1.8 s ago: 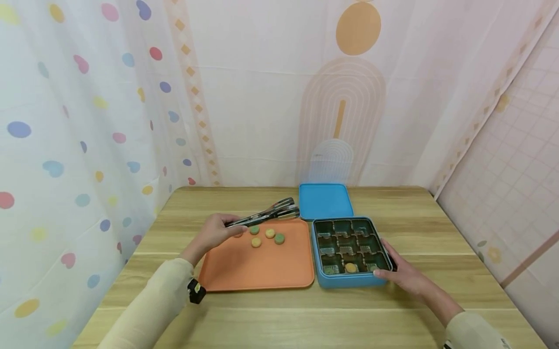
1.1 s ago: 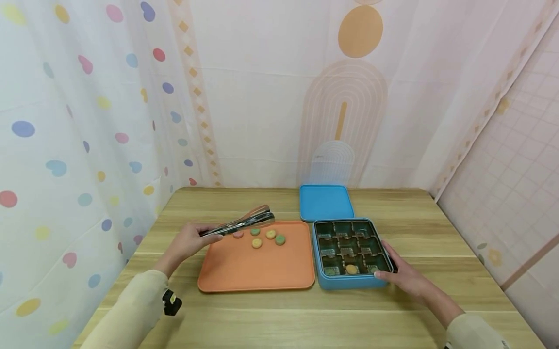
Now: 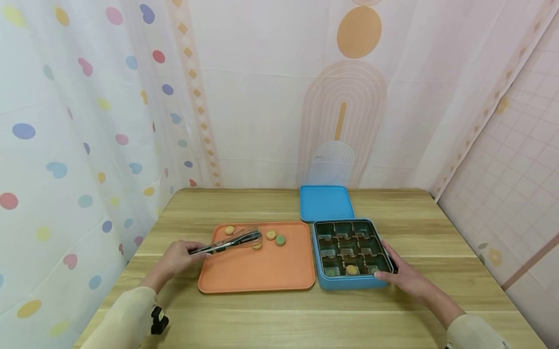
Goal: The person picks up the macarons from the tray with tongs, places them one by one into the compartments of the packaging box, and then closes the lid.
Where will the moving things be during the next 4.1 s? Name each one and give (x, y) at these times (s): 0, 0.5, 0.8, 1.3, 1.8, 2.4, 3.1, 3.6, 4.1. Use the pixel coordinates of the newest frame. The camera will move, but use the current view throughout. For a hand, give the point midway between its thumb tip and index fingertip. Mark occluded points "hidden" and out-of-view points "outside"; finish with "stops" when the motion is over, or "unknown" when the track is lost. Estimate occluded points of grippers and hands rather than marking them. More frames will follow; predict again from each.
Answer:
metal tongs: (228, 243) (228, 246) (227, 247) (227, 249) (228, 248) (232, 244) (249, 236) (273, 231) (295, 233)
yellow macaron: (257, 245) (257, 245) (257, 245) (257, 245) (256, 241) (258, 238) (277, 229) (301, 227) (323, 231)
left hand: (199, 251) (199, 255) (199, 255) (199, 256) (200, 257) (203, 254) (221, 245) (244, 240) (265, 240)

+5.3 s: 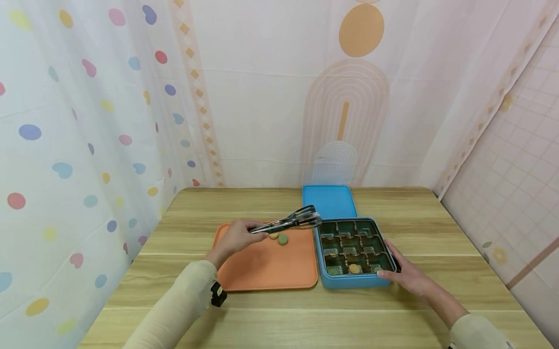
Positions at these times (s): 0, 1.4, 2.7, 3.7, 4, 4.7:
metal tongs: (286, 222) (246, 236) (254, 244) stops
left hand: (257, 233) (218, 245) (226, 250) stops

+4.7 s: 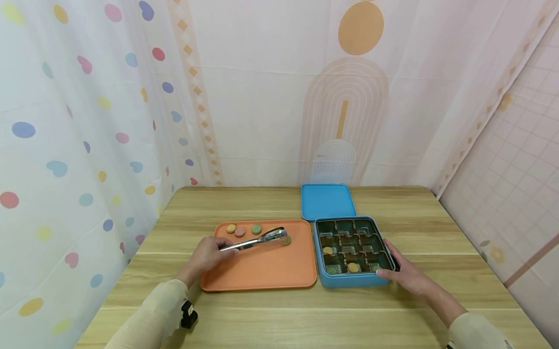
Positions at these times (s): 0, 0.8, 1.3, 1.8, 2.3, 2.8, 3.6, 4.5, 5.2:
metal tongs: (253, 242) (258, 235) (270, 227) (287, 225) (309, 229) (316, 232) (314, 227) (281, 219) (247, 225)
green macaron: (286, 239) (291, 232) (303, 224) (321, 223) (345, 230) (351, 235) (349, 249) stops
left hand: (224, 249) (230, 243) (241, 237) (259, 234) (279, 235) (286, 239) (284, 235) (254, 226) (222, 234)

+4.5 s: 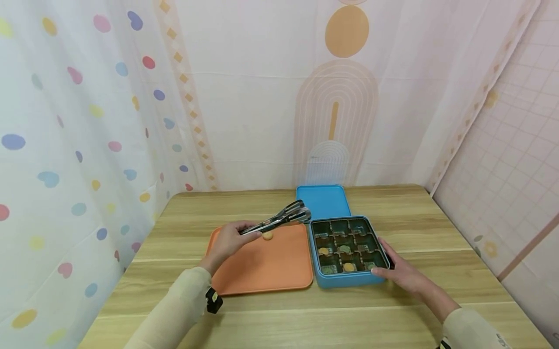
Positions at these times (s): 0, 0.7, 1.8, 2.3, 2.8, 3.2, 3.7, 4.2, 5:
metal tongs: (276, 221) (242, 229) (239, 241) (239, 241) (240, 241) (238, 242) (238, 237) (252, 232) (279, 223)
yellow macaron: (267, 235) (267, 235) (267, 235) (267, 235) (267, 235) (264, 233) (264, 228) (279, 224) (307, 217)
left hand: (249, 230) (217, 239) (213, 251) (214, 252) (213, 251) (212, 252) (212, 248) (224, 242) (252, 232)

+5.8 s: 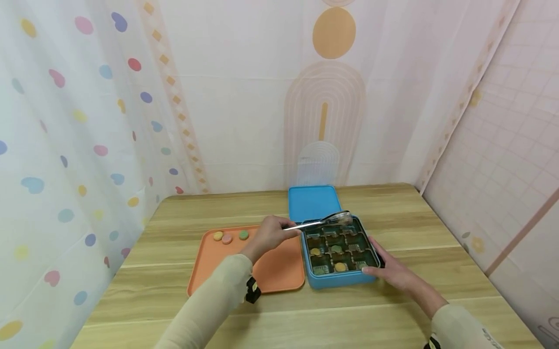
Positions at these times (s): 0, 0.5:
metal tongs: (317, 223) (329, 234)
yellow macaron: (345, 219) (355, 231)
left hand: (286, 232) (296, 242)

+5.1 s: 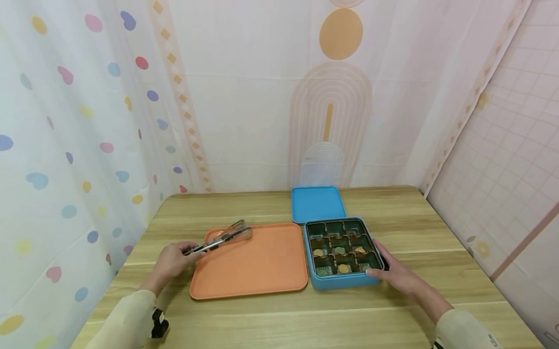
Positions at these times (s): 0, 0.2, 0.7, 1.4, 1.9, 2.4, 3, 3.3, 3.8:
metal tongs: (218, 241) (221, 243) (222, 247) (222, 247) (229, 240) (239, 235) (257, 225) (267, 221) (284, 222)
green macaron: (246, 234) (246, 234) (246, 234) (247, 235) (254, 230) (264, 225) (284, 217) (292, 213) (309, 216)
left hand: (193, 252) (195, 254) (194, 257) (195, 257) (202, 252) (211, 246) (228, 237) (239, 232) (256, 230)

